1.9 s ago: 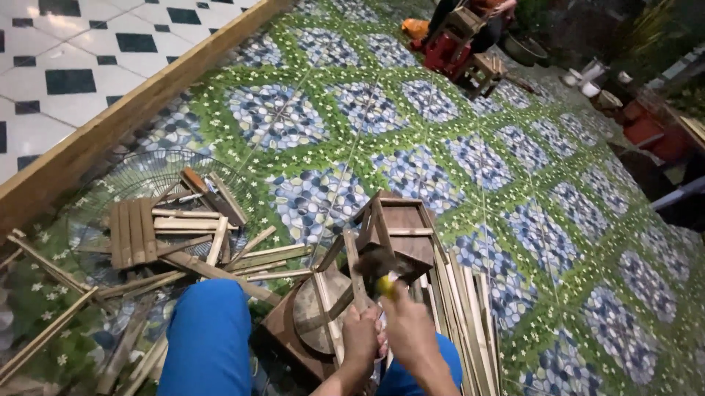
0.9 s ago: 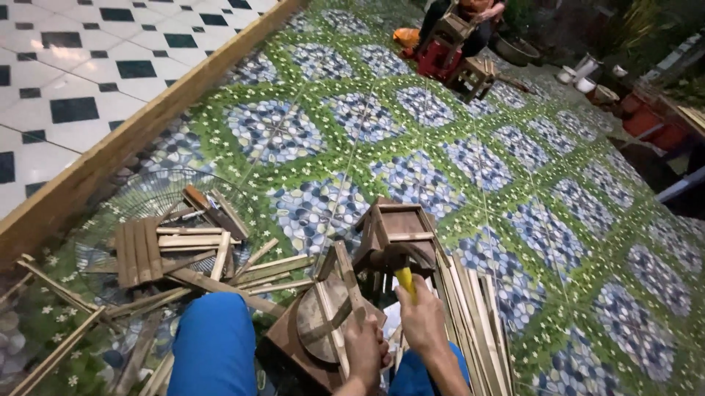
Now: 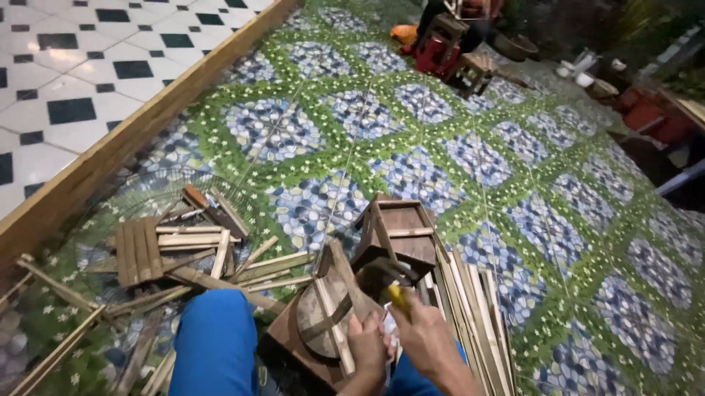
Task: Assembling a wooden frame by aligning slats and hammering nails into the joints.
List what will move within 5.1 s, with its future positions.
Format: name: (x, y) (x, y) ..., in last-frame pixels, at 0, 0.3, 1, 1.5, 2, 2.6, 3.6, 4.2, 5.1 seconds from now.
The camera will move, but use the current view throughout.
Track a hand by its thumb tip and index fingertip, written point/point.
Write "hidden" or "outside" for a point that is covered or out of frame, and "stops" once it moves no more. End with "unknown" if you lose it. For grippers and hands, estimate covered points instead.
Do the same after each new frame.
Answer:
claw hammer with yellow and black handle: (398, 298) (397, 294) (390, 246) (365, 237) (373, 237) (374, 277) (411, 281) (407, 273) (403, 282)
partly assembled wooden slat frame: (344, 307) (342, 306) (341, 305) (338, 303) (337, 306) (340, 300) (369, 297) (371, 296) (375, 308)
left hand: (374, 313)/(368, 318) (372, 309)/(368, 319) (363, 309)/(376, 326) (369, 313)/(370, 320) (367, 321)/(355, 299) (363, 328)/(355, 329) (347, 239)/(351, 247) (362, 243)/(358, 246) (357, 261)/(364, 256)
right hand: (392, 307)/(395, 301) (391, 306)/(396, 300) (386, 253)/(382, 244) (358, 244)/(359, 238) (363, 244)/(366, 233) (356, 290)/(365, 283) (400, 291)/(400, 286) (401, 281)/(399, 278) (387, 285)/(389, 288)

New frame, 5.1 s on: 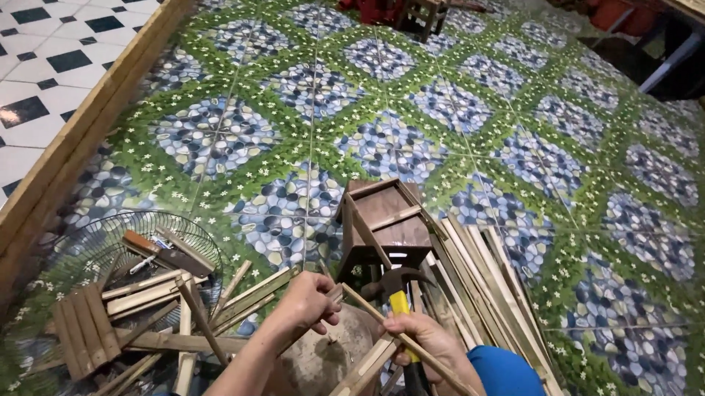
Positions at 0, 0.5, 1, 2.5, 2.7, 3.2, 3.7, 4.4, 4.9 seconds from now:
partly assembled wooden slat frame: (372, 361) (371, 364) (378, 363) (383, 368) (382, 369) (381, 370) (381, 370) (378, 375) (372, 378)
left hand: (334, 307)/(342, 295) (344, 293)/(349, 285) (356, 292)/(359, 279) (353, 304)/(367, 282) (374, 295)/(387, 293) (373, 295)/(384, 292) (377, 294)/(389, 291) (367, 297)/(384, 293) (365, 301)/(379, 293)
right hand: (382, 319)/(385, 322) (380, 327)/(392, 311) (381, 325)/(389, 309) (382, 321)/(399, 289) (381, 330)/(381, 293) (381, 324)/(393, 295) (379, 318)/(381, 291) (375, 324)/(388, 305) (373, 327)/(378, 297)

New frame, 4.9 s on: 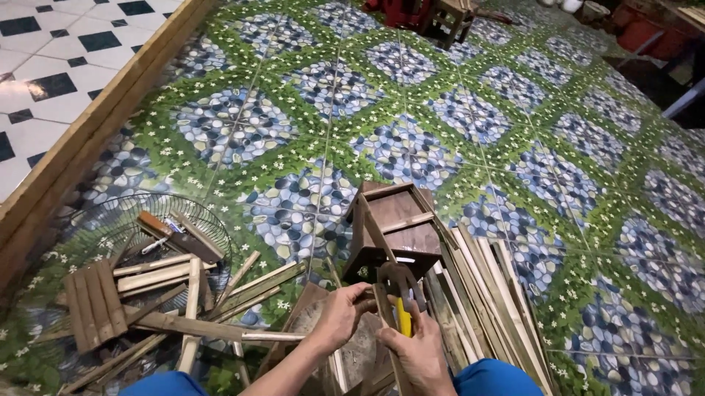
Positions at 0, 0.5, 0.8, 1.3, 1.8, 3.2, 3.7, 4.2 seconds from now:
claw hammer with yellow and black handle: (404, 319) (403, 318) (403, 318) (403, 317) (402, 316) (399, 321) (387, 318) (374, 326)
partly assembled wooden slat frame: (374, 377) (374, 379) (373, 378) (373, 379) (371, 379) (367, 383) (361, 380) (349, 395)
left hand: (372, 300)/(387, 293) (373, 301)/(390, 294) (370, 299)/(389, 294) (375, 301)/(388, 294) (375, 303)/(390, 298) (379, 307)/(385, 294) (349, 313)/(348, 275) (355, 303)/(354, 304)
right hand: (380, 326)/(386, 298) (379, 327)/(388, 298) (379, 327)/(388, 298) (381, 327)/(390, 303) (378, 326)/(391, 299) (374, 325)/(387, 312) (365, 332)/(368, 309) (356, 342)/(358, 325)

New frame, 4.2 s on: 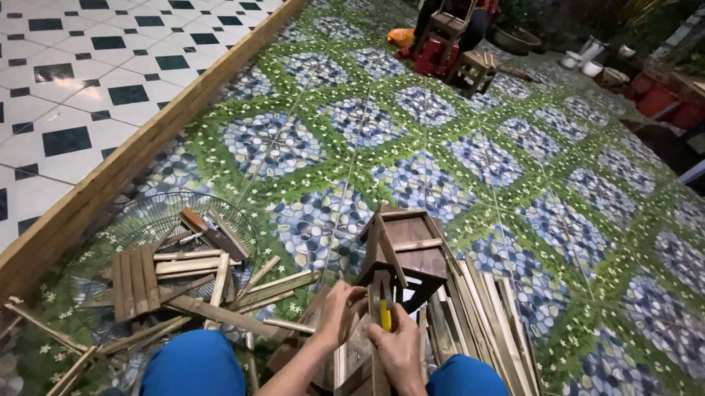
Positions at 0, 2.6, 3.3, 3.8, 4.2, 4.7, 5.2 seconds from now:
claw hammer with yellow and black handle: (386, 316) (406, 294) (403, 287) (370, 299) (393, 287) (385, 303) (383, 311)
partly assembled wooden slat frame: (358, 372) hidden (343, 336) stops
right hand: (370, 327)/(372, 314) (390, 298)/(392, 287) (396, 302)/(396, 273) (368, 309)/(362, 289) (380, 289)/(382, 286) (390, 314)/(381, 291) (380, 314)/(373, 302)

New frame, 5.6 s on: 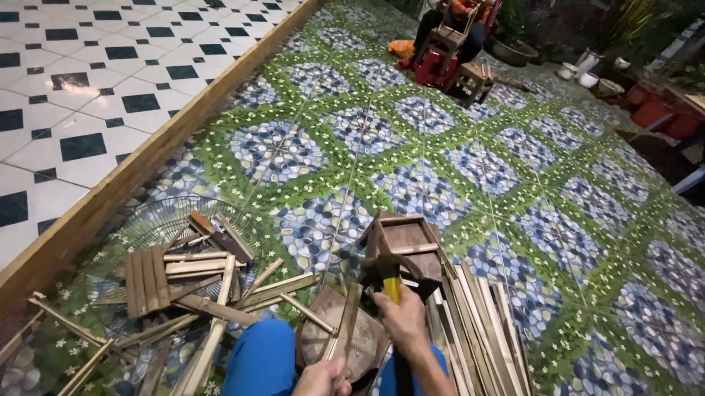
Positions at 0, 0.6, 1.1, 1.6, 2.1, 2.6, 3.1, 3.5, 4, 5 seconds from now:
claw hammer with yellow and black handle: (392, 293) (381, 311) (395, 304) (392, 302) (392, 302) (391, 303) (390, 305) stops
partly assembled wooden slat frame: (342, 332) (362, 355) (366, 352) (362, 351) (362, 352) (362, 356) (362, 359) (362, 362) (360, 363) (355, 360)
left hand: (340, 359)/(349, 373) (359, 308)/(364, 292) (365, 295)/(370, 291) (368, 295)/(370, 289) (366, 295)/(370, 292) (369, 301)/(378, 298) (366, 305)/(378, 303) (358, 308)/(373, 303) (364, 307)/(372, 315) (358, 293)/(363, 318)
right hand: (375, 294)/(379, 297) (361, 318)/(372, 312) (376, 306)/(382, 307) (377, 303)/(382, 308) (374, 302)/(381, 299) (379, 295)/(378, 296) (381, 296)/(379, 300) (381, 298)/(378, 301) (379, 298)/(377, 301) (382, 299)/(372, 296)

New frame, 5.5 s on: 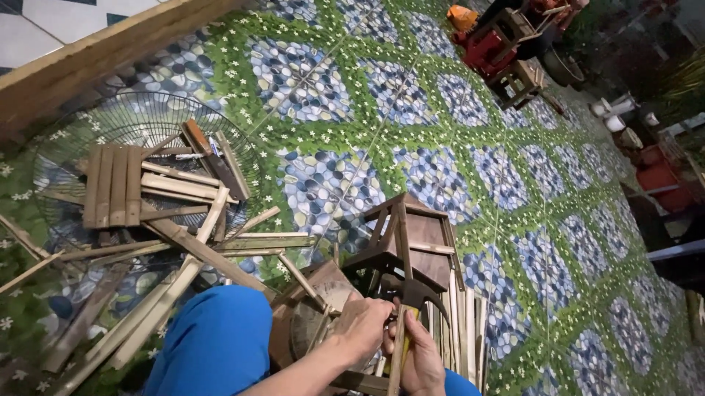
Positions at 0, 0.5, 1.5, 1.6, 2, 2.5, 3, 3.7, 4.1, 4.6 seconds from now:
left hand: (388, 302)/(394, 341) (393, 306)/(399, 324) (395, 310)/(405, 312) (394, 312)/(403, 315) (396, 318)/(398, 319) (387, 312)/(400, 315) (387, 317)/(399, 317) (394, 315)/(399, 318) (398, 319)/(400, 324) (378, 300)/(371, 289)
right hand: (411, 313)/(394, 300) (411, 313)/(393, 307) (414, 312)/(400, 309) (412, 312)/(401, 310) (407, 308)/(402, 317) (407, 309)/(403, 312) (409, 309)/(404, 311) (407, 310)/(399, 308) stops

